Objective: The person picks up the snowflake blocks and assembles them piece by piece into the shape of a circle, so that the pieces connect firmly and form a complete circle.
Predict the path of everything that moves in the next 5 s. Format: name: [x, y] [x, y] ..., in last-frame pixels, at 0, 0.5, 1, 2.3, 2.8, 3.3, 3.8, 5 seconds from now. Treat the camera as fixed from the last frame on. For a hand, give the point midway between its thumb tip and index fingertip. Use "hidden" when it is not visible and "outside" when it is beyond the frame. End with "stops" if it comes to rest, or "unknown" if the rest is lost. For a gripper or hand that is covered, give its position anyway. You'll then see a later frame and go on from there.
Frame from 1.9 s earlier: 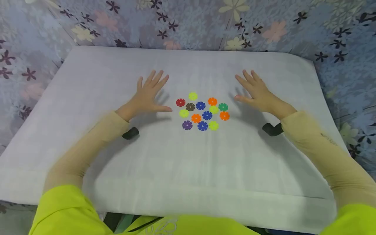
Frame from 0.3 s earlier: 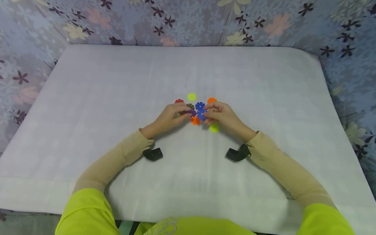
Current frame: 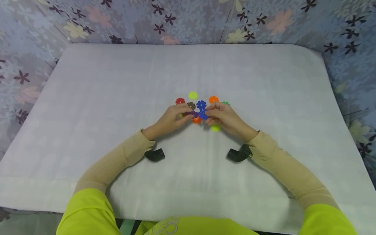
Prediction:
purple snowflake block: [193, 114] [192, 116] [193, 119] [189, 109] [188, 111] [183, 116] [185, 125] [186, 128]
blue snowflake block: [203, 114] [202, 117] [201, 119] [194, 113] [194, 115] [193, 119] [191, 120] [190, 122]
orange snowflake block: [197, 119] [197, 119] [197, 119] [205, 113] [203, 114] [200, 116] [199, 116] [196, 115]

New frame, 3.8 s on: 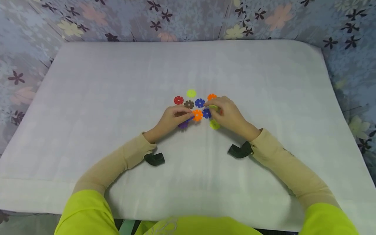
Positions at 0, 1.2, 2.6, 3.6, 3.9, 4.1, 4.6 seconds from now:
purple snowflake block: [183, 124] [184, 127] [184, 133] [180, 129] stops
right hand: [210, 110] [209, 112] [209, 120] [206, 115] [208, 114] [209, 117] [210, 117]

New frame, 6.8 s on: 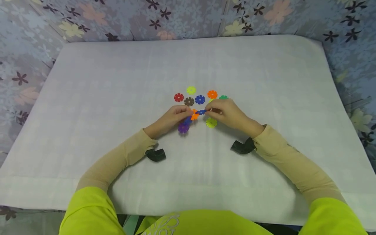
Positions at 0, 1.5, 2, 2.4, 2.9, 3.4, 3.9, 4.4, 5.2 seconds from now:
yellow snowflake block: [211, 123] [210, 108] [208, 111] [208, 111] [209, 112] [208, 112] [208, 111] [208, 111] [205, 110]

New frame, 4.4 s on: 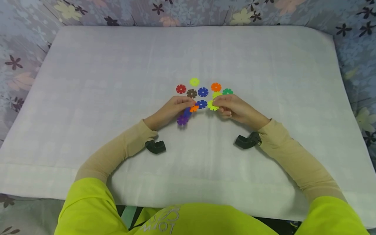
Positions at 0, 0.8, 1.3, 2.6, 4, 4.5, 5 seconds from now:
purple snowflake block: [183, 120] [186, 121] [188, 132] [194, 135] stops
blue snowflake block: [187, 114] [189, 114] [189, 125] [191, 128] stops
orange snowflake block: [194, 108] [195, 109] [190, 117] [188, 119] stops
blue snowflake block: [201, 104] [202, 106] [197, 111] [194, 112] [193, 114] [190, 113] [191, 112]
yellow snowflake block: [213, 105] [210, 104] [203, 107] [199, 105] [199, 108] [194, 105] [194, 104]
orange snowflake block: hidden hidden hidden [213, 102] [206, 106] [201, 102] [201, 101]
right hand: [218, 106] [215, 105] [212, 107] [218, 104] [211, 109] [216, 93] [222, 91]

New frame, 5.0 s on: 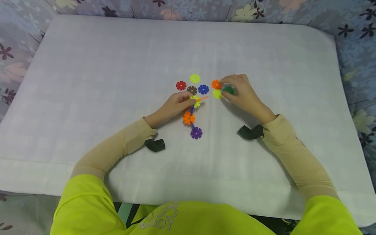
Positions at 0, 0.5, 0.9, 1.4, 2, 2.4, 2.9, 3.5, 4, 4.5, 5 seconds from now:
purple snowflake block: [196, 133] [197, 133] [197, 133] [197, 133] [197, 133] [198, 132] [196, 134] [201, 135] [202, 137] [206, 136] [207, 139]
blue snowflake block: [193, 126] [193, 126] [193, 126] [193, 127] [192, 126] [193, 126] [192, 127] [195, 130] [196, 132] [200, 132] [200, 135]
orange snowflake block: [189, 118] [189, 119] [189, 119] [188, 119] [188, 119] [189, 119] [188, 119] [189, 124] [190, 128] [193, 127] [193, 130]
blue snowflake block: [192, 110] [192, 110] [192, 111] [192, 111] [191, 111] [191, 110] [191, 112] [191, 115] [190, 118] [192, 118] [191, 122]
yellow snowflake block: [196, 102] [197, 102] [196, 102] [196, 102] [196, 102] [196, 102] [195, 104] [192, 107] [189, 109] [190, 109] [189, 113]
orange snowflake block: [203, 99] [203, 99] [202, 100] [203, 100] [202, 99] [202, 99] [201, 101] [198, 101] [195, 102] [193, 101] [194, 105]
blue snowflake block: [203, 89] [204, 91] [204, 92] [199, 96] [214, 96] [213, 96] [210, 97] [203, 95] [200, 96] [197, 94] [198, 98]
yellow snowflake block: [218, 94] hidden hidden hidden hidden hidden hidden hidden hidden [219, 95] [208, 97]
right hand: [224, 89] [211, 99] [213, 95] [208, 99] [218, 97] [219, 96] [215, 98] [211, 92] [215, 93] [224, 96] [214, 99]

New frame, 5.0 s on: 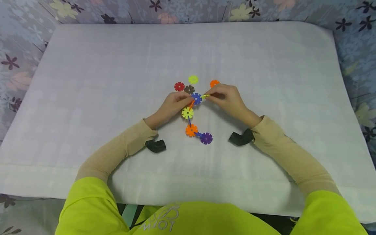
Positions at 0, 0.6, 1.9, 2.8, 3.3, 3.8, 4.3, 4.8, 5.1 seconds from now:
purple snowflake block: [206, 138] [208, 139] [214, 136] [215, 135] [210, 140] [211, 139] [216, 142] stops
blue snowflake block: [199, 135] [200, 136] [206, 134] [206, 136] [202, 139] [202, 139] [207, 143] stops
orange snowflake block: [192, 131] [192, 133] [198, 132] [198, 135] [194, 137] [194, 137] [198, 143] stops
blue snowflake block: [190, 122] [189, 124] [192, 126] [192, 128] [189, 129] [189, 130] [192, 136] stops
yellow snowflake block: [187, 113] [186, 115] [187, 118] [187, 120] [185, 121] [184, 122] [186, 129] stops
orange snowflake block: [192, 105] [191, 107] [189, 109] [190, 111] [187, 113] [187, 113] [187, 121] stops
blue snowflake block: [196, 99] [196, 101] [193, 103] [195, 106] [193, 109] [193, 109] [188, 114] [186, 112] [185, 112]
yellow snowflake block: [206, 97] [203, 99] [198, 97] [200, 101] [198, 103] [199, 103] [194, 108] [192, 105] [190, 105]
green snowflake block: hidden hidden [218, 92] [208, 98] [205, 99] [204, 100] [200, 102] [199, 100] [197, 100]
orange snowflake block: [214, 84] [214, 84] [214, 84] [214, 84] [214, 84] [214, 84] [215, 86] [213, 89] [208, 97]
right hand: [211, 98] [208, 100] [223, 91] [214, 97] [212, 99] [209, 99] [210, 91] [218, 90] [214, 99]

